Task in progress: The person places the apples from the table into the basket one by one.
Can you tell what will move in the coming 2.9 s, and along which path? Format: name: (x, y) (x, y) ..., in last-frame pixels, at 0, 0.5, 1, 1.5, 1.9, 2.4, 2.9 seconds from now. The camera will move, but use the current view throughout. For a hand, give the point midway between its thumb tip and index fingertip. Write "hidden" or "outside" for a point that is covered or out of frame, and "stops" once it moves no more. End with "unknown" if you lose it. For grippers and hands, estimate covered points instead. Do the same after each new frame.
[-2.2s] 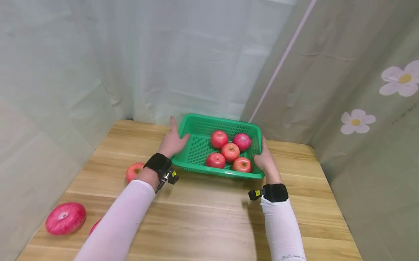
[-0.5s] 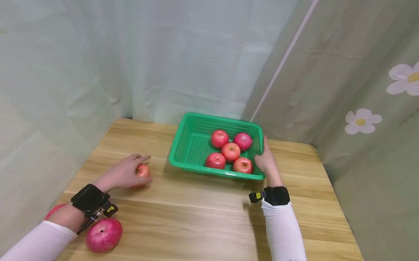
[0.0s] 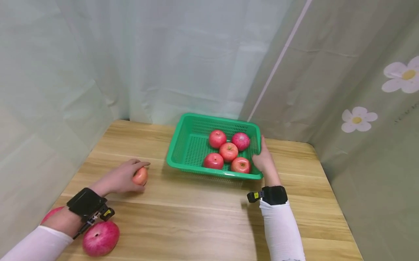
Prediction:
orange-red apple: (138, 176) (138, 176) (140, 176) (146, 165) (165, 157) (190, 150) (203, 146)
left hand: (140, 177) (139, 178) (139, 178) (145, 166) (165, 158) (188, 153) (199, 145)

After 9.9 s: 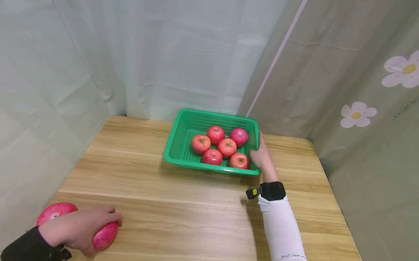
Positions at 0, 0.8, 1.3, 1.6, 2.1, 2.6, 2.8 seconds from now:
dark pink-red apple: (102, 235) (115, 213) (133, 191) (146, 179) (168, 160) (182, 142) hidden
left hand: (101, 242) (117, 217) (133, 194) (145, 184) (167, 165) (180, 145) unknown

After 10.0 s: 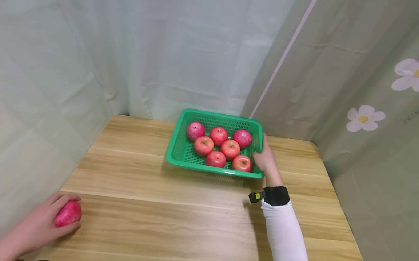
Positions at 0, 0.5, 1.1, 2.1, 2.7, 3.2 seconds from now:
dark pink-red apple: (66, 213) (86, 195) (132, 165) (186, 149) (191, 152) hidden
left hand: (73, 213) (92, 197) (135, 168) (189, 152) (194, 153) unknown

